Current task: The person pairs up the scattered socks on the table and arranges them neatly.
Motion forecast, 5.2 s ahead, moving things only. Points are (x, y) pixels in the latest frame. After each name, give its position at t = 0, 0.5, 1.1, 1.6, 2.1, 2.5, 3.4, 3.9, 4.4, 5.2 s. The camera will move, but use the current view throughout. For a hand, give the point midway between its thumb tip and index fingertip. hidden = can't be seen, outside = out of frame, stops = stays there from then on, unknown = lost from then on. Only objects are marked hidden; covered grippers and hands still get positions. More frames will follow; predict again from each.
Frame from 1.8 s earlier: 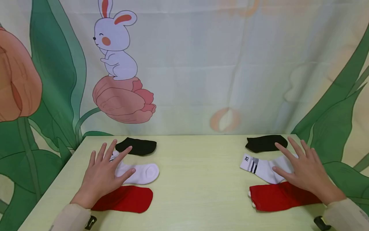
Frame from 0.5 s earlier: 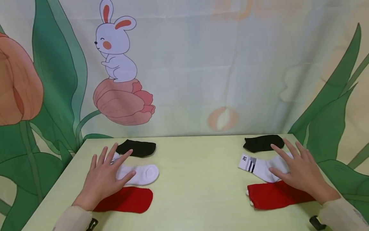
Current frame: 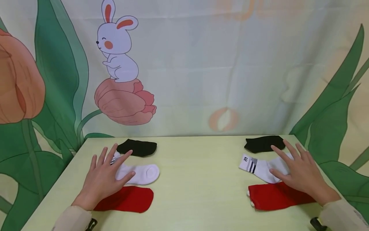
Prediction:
right hand: (258, 154) (258, 153) (253, 152) (241, 146) (223, 142) (211, 140) (189, 137) (179, 138) (168, 138) (157, 142)

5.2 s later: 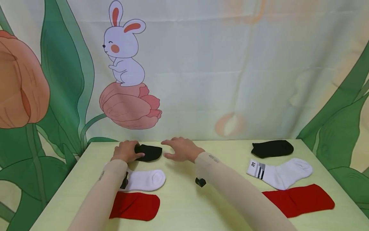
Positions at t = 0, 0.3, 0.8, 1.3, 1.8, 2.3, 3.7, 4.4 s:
black ankle sock: (147, 153) (147, 153) (147, 153) (148, 153) (148, 152) (148, 152) (170, 156) (185, 166)
left hand: (143, 146) (143, 146) (143, 146) (143, 147) (142, 149) (140, 144) (157, 143) (167, 152)
right hand: (161, 146) (160, 149) (157, 153) (159, 154) (159, 154) (161, 150) (182, 146) (197, 154)

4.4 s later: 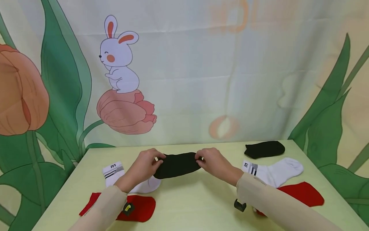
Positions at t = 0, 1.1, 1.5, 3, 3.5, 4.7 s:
black ankle sock: (176, 165) (194, 184) (198, 195) (206, 216) stops
left hand: (162, 155) (175, 174) (178, 183) (186, 202) stops
right hand: (191, 156) (208, 171) (211, 179) (218, 200) (219, 202) (221, 206)

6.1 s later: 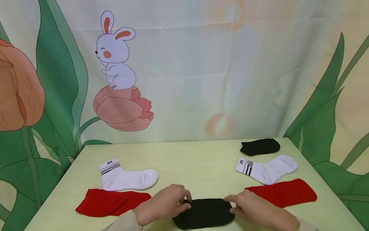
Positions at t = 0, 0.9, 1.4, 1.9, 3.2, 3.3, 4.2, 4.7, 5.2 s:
left hand: (187, 195) (207, 163) (217, 148) (226, 141) (233, 141) (234, 141) (240, 145) (239, 149) (238, 150)
right hand: (219, 199) (227, 173) (235, 153) (240, 143) (247, 136) (248, 136) (252, 138) (253, 140) (255, 141)

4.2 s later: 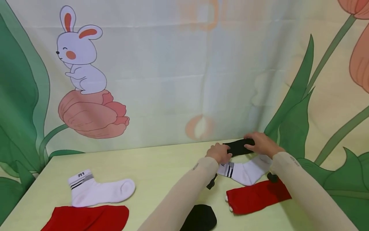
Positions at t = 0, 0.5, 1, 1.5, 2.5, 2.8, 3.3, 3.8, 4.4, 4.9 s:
black ankle sock: (239, 147) (237, 147) (237, 147) (237, 148) (239, 148) (240, 147) (241, 145) (239, 145) (236, 148) (227, 151)
left hand: (222, 147) (221, 150) (220, 151) (219, 152) (218, 149) (218, 148) (217, 146) (215, 145) (212, 148) (203, 151)
right hand: (234, 139) (234, 141) (236, 142) (237, 144) (239, 143) (241, 140) (242, 136) (242, 136) (240, 138) (233, 141)

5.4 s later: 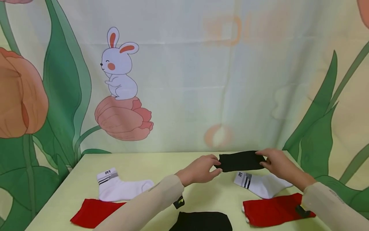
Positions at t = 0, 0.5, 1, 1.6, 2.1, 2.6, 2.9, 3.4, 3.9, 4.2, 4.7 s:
black ankle sock: (241, 161) (231, 167) (223, 174) (217, 182) (210, 193) (205, 203) (203, 210) (201, 217) (200, 220) stops
left hand: (213, 162) (203, 167) (196, 172) (189, 181) (182, 191) (177, 202) (175, 208) (174, 215) (174, 217) stops
right hand: (245, 154) (238, 159) (231, 165) (225, 173) (219, 181) (214, 189) (212, 194) (209, 202) (209, 207) (211, 209) (213, 211)

